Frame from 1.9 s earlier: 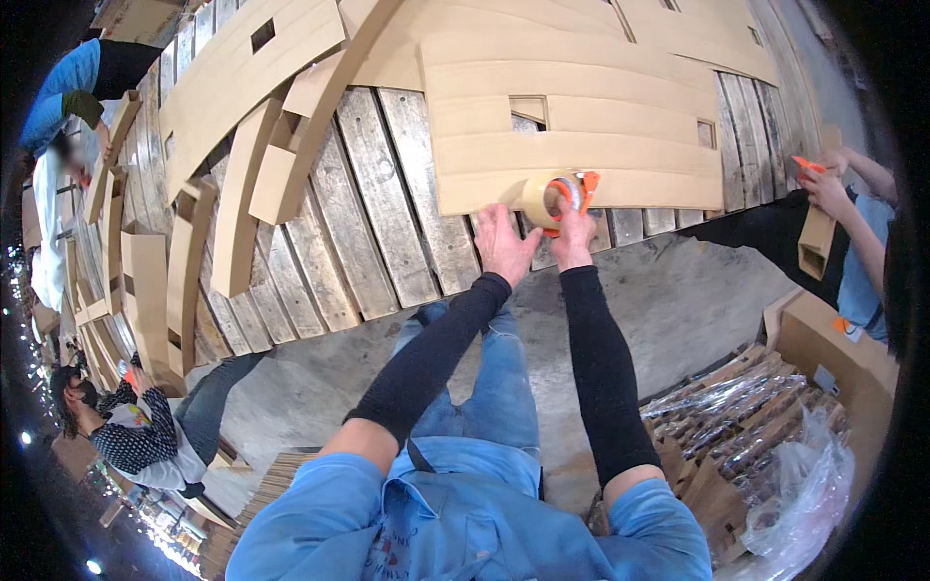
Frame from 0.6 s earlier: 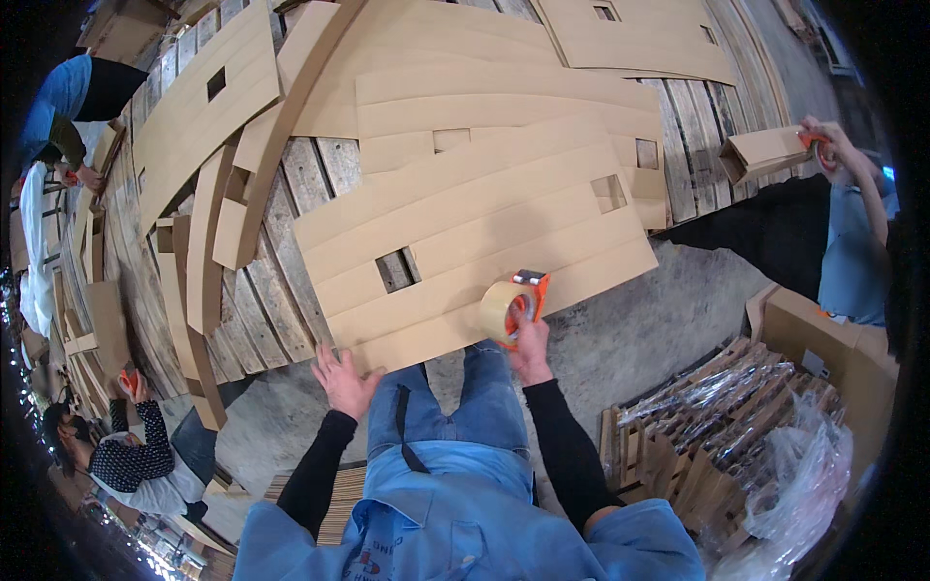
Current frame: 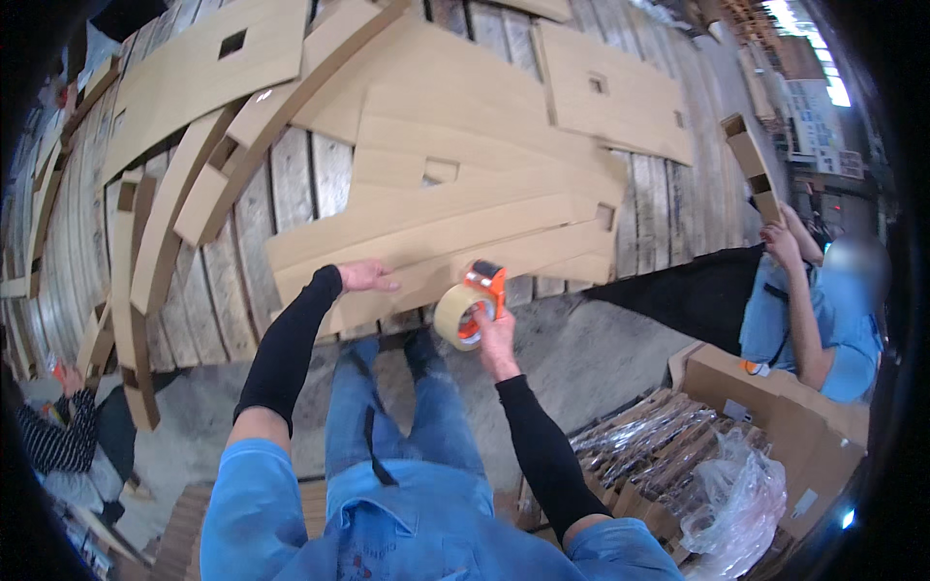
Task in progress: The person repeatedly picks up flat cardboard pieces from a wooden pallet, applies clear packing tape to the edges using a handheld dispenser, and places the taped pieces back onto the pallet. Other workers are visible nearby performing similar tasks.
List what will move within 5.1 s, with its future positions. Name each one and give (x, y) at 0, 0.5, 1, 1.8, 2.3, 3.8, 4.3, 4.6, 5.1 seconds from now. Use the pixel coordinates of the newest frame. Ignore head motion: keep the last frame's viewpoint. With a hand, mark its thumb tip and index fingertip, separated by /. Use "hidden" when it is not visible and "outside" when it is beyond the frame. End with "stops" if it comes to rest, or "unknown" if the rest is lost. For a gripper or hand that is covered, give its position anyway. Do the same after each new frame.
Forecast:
orange tape dispenser: (469, 306) (461, 269) (490, 283) (501, 262) (465, 237) (491, 272) (482, 262) (467, 256) (508, 283)
creased cardboard piece with cutouts: (436, 254) (433, 234) (446, 260) (446, 277) (445, 257) (444, 255) (451, 265) (452, 267) (459, 272)
left hand: (398, 290)/(397, 286) (404, 231)/(390, 202) (429, 303)/(425, 266) (430, 305)/(429, 298) (447, 279)/(445, 270) (447, 271)/(454, 254) (455, 276)/(451, 231) (455, 285)/(444, 262) (458, 281)/(436, 255)
right hand: (472, 305)/(472, 296) (461, 270)/(471, 254) (488, 285)/(487, 269) (500, 271)/(503, 254) (470, 244)/(468, 232) (499, 287)/(494, 268) (491, 281)/(481, 260) (477, 273)/(466, 253) (519, 304)/(508, 283)

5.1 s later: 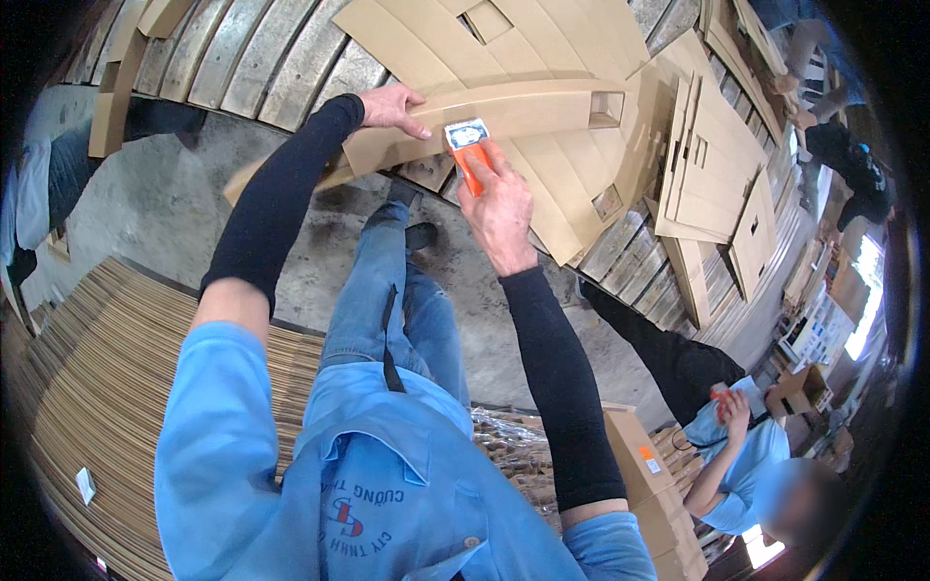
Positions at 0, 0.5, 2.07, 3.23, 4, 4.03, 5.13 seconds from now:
orange tape dispenser: (471, 155) (477, 186) (568, 221) (619, 239) (638, 253) (643, 252) (582, 184)
creased cardboard piece with cutouts: (523, 55) (523, 55) (569, 46) (496, 138) (510, 169) (523, 158) (558, 121)
left hand: (420, 131)/(418, 99) (426, 157)/(431, 127) outside (342, 155)/(324, 153) (490, 240)/(503, 223) (489, 234)/(499, 216) (567, 89)/(543, 53)
right hand: (468, 188)/(470, 154) (471, 217)/(473, 187) (549, 210)/(535, 189) (623, 239)/(614, 221) (647, 264)/(638, 248) (647, 262)/(638, 247) (582, 184)/(581, 176)

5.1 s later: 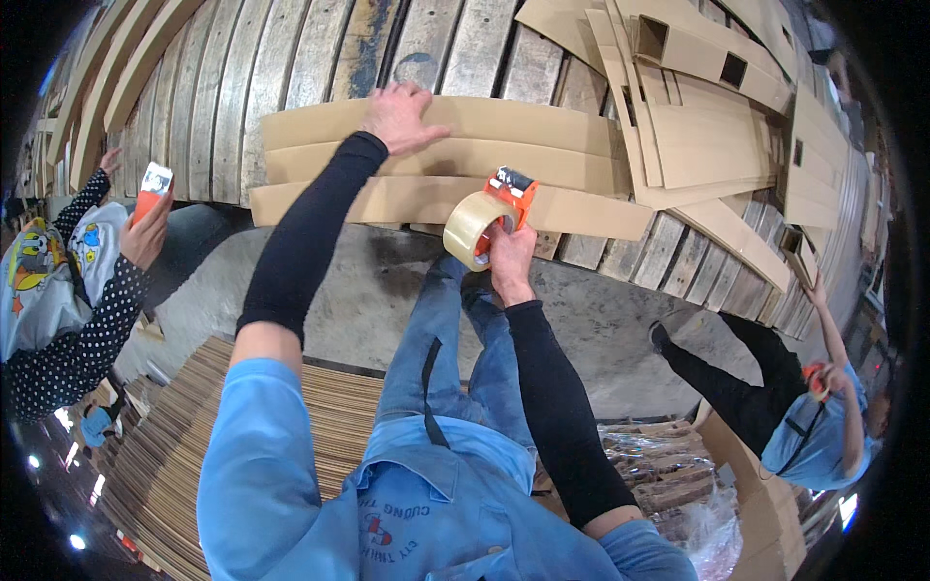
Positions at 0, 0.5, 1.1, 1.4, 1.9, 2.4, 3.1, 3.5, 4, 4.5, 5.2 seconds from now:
orange tape dispenser: (488, 219) (478, 215) (577, 217) (515, 294) (461, 367) (588, 242) (638, 281) (683, 300) (672, 262) (687, 270) (643, 271)
creased cardboard piece with cutouts: (450, 163) (456, 178) (472, 216) (492, 246) (515, 260) (585, 199) (583, 224) (618, 212) (605, 234) (607, 223) (604, 222)
left hand: (447, 129)/(422, 99) (399, 223)/(391, 160) (422, 251)/(412, 193) (443, 297)/(440, 248) (391, 381)/(401, 317) (565, 213)/(572, 190) (562, 244)/(583, 224) (608, 230)/(616, 226) (598, 261)/(602, 252) (597, 250)/(609, 231) (595, 248)/(605, 225)
right hand: (486, 220)/(488, 211) (477, 215)/(480, 192) (574, 235)/(587, 205) (519, 296)/(534, 272) (470, 349)/(469, 331) (587, 249)/(588, 236) (638, 273)/(651, 262) (676, 296)/(695, 283) (670, 254)/(670, 242) (685, 275)/(706, 257) (637, 282)/(644, 264)

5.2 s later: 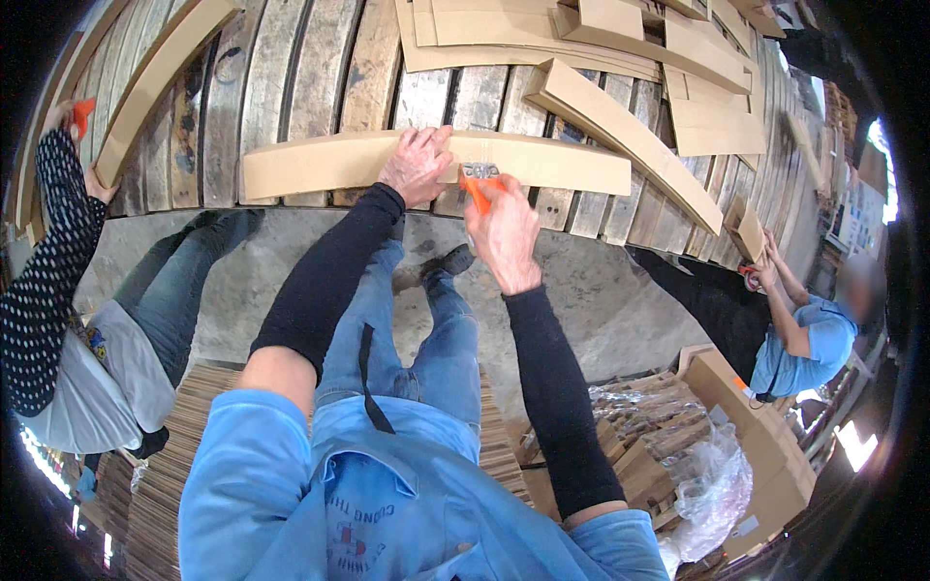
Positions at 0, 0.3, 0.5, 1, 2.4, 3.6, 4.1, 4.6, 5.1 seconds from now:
orange tape dispenser: (481, 189) (500, 207) (508, 204) (506, 205) (543, 243) (583, 327) (565, 372) (623, 339) (688, 300)
creased cardboard piece with cutouts: (443, 157) (459, 165) (477, 168) (522, 193) (561, 217) (550, 227) (729, 215) (759, 45) (761, 101)
left hand: (442, 185)/(445, 159) (469, 184)/(493, 166) (483, 188)/(494, 154) (462, 200)/(481, 168) (499, 234)/(506, 212) (516, 230)/(525, 196) (582, 224)/(569, 162) (560, 2)/outside (641, 211)/(657, 183)
right hand: (475, 202)/(482, 182) (491, 225)/(499, 203) (500, 229)/(509, 207) (497, 231)/(502, 205) (534, 269)/(542, 245) (582, 322)/(586, 320) (577, 368)/(574, 373) (628, 344)/(626, 340) (690, 305)/(688, 294)

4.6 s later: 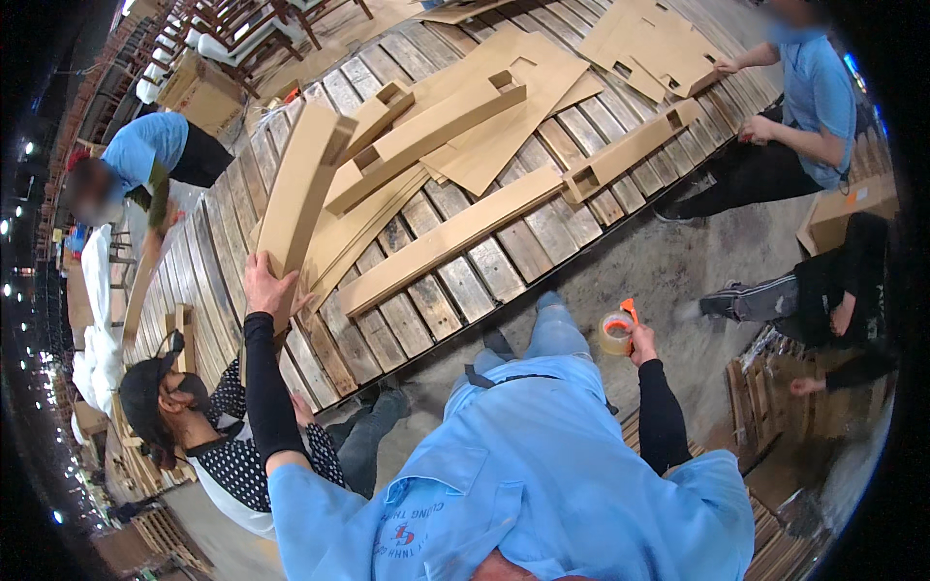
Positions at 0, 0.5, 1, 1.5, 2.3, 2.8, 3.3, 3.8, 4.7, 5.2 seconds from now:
orange tape dispenser: (619, 328) (644, 238) (666, 211) (655, 215) (538, 154) (548, 108) (524, 104) (560, 83) (740, 182) (724, 120)
creased cardboard piece with cutouts: (295, 203) (351, 183) (351, 183) (351, 183) hidden hidden hidden hidden hidden hidden
folded cardboard tube with cutouts: (632, 150) (632, 150) (640, 159) (562, 158) (349, 123) stops
creased cardboard piece with cutouts: (494, 123) (494, 123) (494, 123) (494, 123) (494, 123) (494, 123) (443, 133) (473, 108) (629, 168) (636, 194)
left hand: (292, 272)/(267, 254) (487, 256)/(477, 228) (557, 182)/(546, 177) (395, 193)/(396, 187) (527, 288)/(515, 276) (480, 255)/(466, 247) (512, 214)/(497, 205) (531, 203)/(521, 196) (635, 227)/(627, 207) (635, 219)/(623, 229)
right hand: (626, 327)/(625, 325) (649, 239)/(642, 233) (667, 210)/(660, 209) (657, 215)/(652, 215) (544, 151)/(539, 154) (550, 105)/(548, 106) (528, 102)/(524, 102) (569, 79)/(563, 82) (740, 179)/(735, 182) (723, 123)/(718, 121)

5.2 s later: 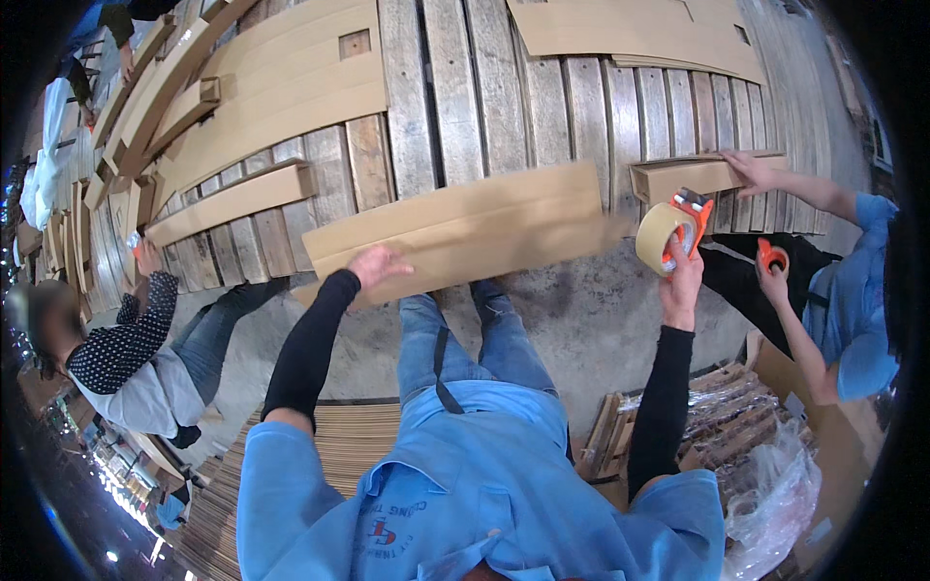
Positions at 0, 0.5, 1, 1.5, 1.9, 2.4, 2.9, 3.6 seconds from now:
orange tape dispenser: (673, 232) (527, 251) (540, 203) (513, 162) (541, 165) (556, 151) (506, 138) (548, 166)
creased cardboard piece with cutouts: (458, 232) (479, 167) (472, 155) (466, 150) (476, 163) (484, 166) (479, 168) (494, 171)
left hand: (412, 271)/(402, 268) (462, 240)/(456, 236) (451, 210)/(439, 213) (440, 147)/(403, 127) (480, 195)/(464, 165) (490, 189)/(485, 176) (502, 180)/(497, 169) (522, 166)/(524, 135)
right hand: (666, 237)/(664, 225) (531, 257)/(535, 236) (545, 206)/(546, 183) (519, 164)/(518, 148) (541, 171)/(536, 155) (563, 166)/(569, 136) (519, 147)/(509, 132) (560, 189)/(548, 166)

